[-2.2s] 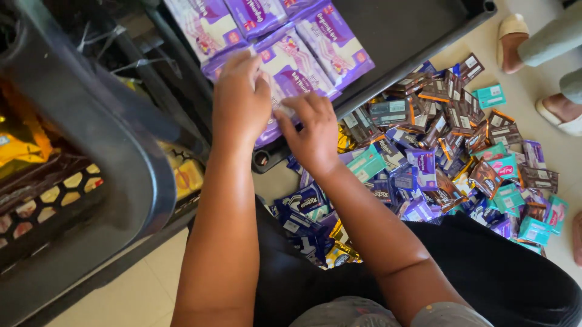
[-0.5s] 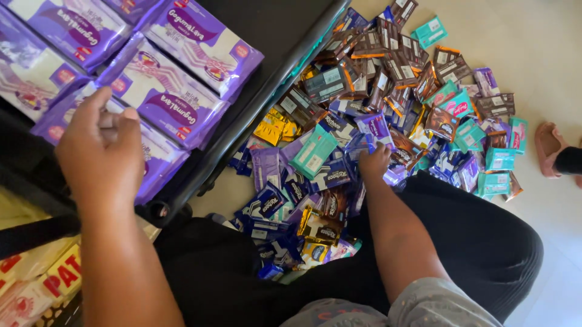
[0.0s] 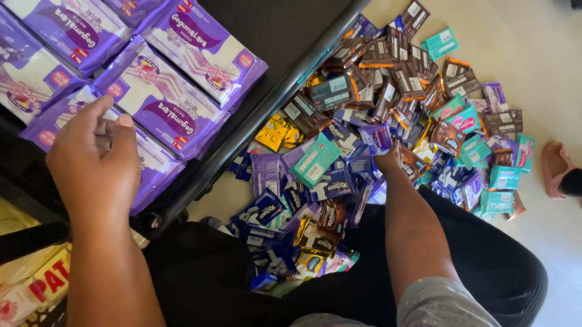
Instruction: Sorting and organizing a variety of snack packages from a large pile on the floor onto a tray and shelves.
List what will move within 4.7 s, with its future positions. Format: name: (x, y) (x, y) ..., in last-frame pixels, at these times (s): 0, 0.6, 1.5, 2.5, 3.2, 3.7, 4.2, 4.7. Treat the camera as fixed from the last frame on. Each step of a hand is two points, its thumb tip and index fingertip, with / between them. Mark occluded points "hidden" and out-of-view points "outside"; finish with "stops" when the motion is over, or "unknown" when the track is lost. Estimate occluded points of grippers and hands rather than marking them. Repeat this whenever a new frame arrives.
purple GogumaLava wafer pack: (376, 139) (419, 88) (155, 111) (170, 85) stops
purple GogumaLava wafer pack: (266, 174) (266, 174) (266, 174) (270, 178) (280, 178) (356, 158) (282, 52) (244, 34)
left hand: (124, 120)/(106, 97) (120, 126)/(124, 99) (137, 143)/(147, 121) (174, 138)/(172, 112) (187, 132)/(177, 106) (332, 189)/(327, 163) (273, 116)/(250, 76) (272, 132)/(248, 80)
right hand: (376, 154)/(402, 137) (423, 106)/(434, 101) (185, 92)/(190, 73) (279, 160)/(281, 154) (287, 179)/(290, 164) (368, 151)/(372, 122) (306, 86)/(316, 43) (271, 37)/(268, 15)

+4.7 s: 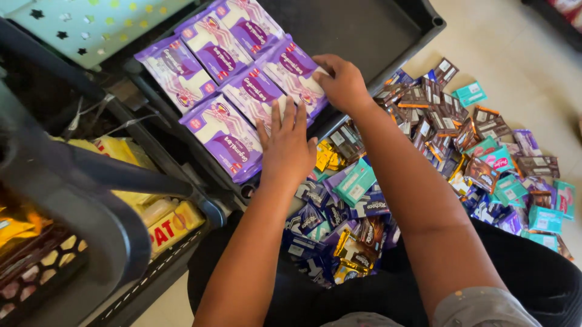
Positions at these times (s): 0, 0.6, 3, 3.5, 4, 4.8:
purple GogumaLava wafer pack: hidden hidden hidden hidden (425, 209) (392, 134)
left hand: (313, 140)/(299, 103) (308, 147)/(295, 108) (297, 137)/(278, 104) (305, 132)/(296, 108) (375, 197)/(376, 180) (379, 160)/(370, 144)
right hand: (315, 76)/(314, 61) (316, 123)/(326, 95) unknown

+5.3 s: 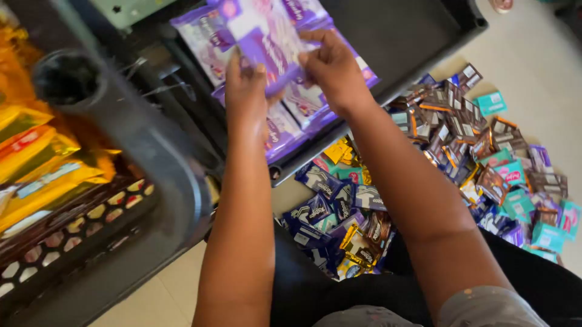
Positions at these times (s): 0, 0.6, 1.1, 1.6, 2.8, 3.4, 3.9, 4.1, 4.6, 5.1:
purple GogumaLava wafer pack: (266, 38) (240, 32) (254, 21) stops
purple GogumaLava wafer pack: hidden hidden hidden (423, 182) (386, 149) (215, 44) (194, 43) (194, 39) (197, 43) (197, 43)
left hand: (261, 65)/(248, 48) (266, 79)/(240, 53) (275, 84)/(252, 57) (384, 196)/(388, 187) (368, 152)/(365, 131) (218, 81)/(202, 65) (199, 85)/(181, 62) (214, 83)/(186, 59) (239, 84)/(201, 64) (286, 102)/(249, 64)
right hand: (301, 57)/(301, 38) (266, 34)/(273, 22) (305, 43)/(312, 34) (408, 174)/(410, 172) (427, 201)/(431, 185) (265, 99)/(264, 79) (235, 81)/(231, 73) (237, 83)/(235, 75) (258, 83)/(255, 65) (336, 64)/(351, 37)

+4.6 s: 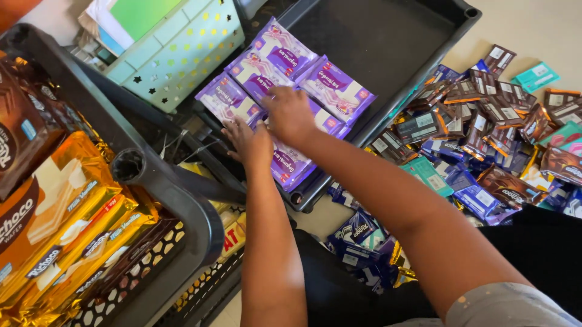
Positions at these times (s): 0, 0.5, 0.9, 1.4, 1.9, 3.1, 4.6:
purple GogumaLava wafer pack: (503, 213) hidden hidden hidden hidden (462, 224) (320, 164)
left hand: (260, 121)/(234, 116) (295, 122)/(264, 105) (284, 115)/(251, 102) (292, 118)/(257, 101) (317, 118)/(288, 95) (424, 201)/(424, 193) (284, 171)/(273, 153)
right hand: (271, 115)/(267, 105) (324, 86)/(331, 64) (299, 58)/(304, 31) (267, 64)/(260, 44) (322, 76)/(315, 54) (470, 226)/(466, 220) (337, 176)/(336, 163)

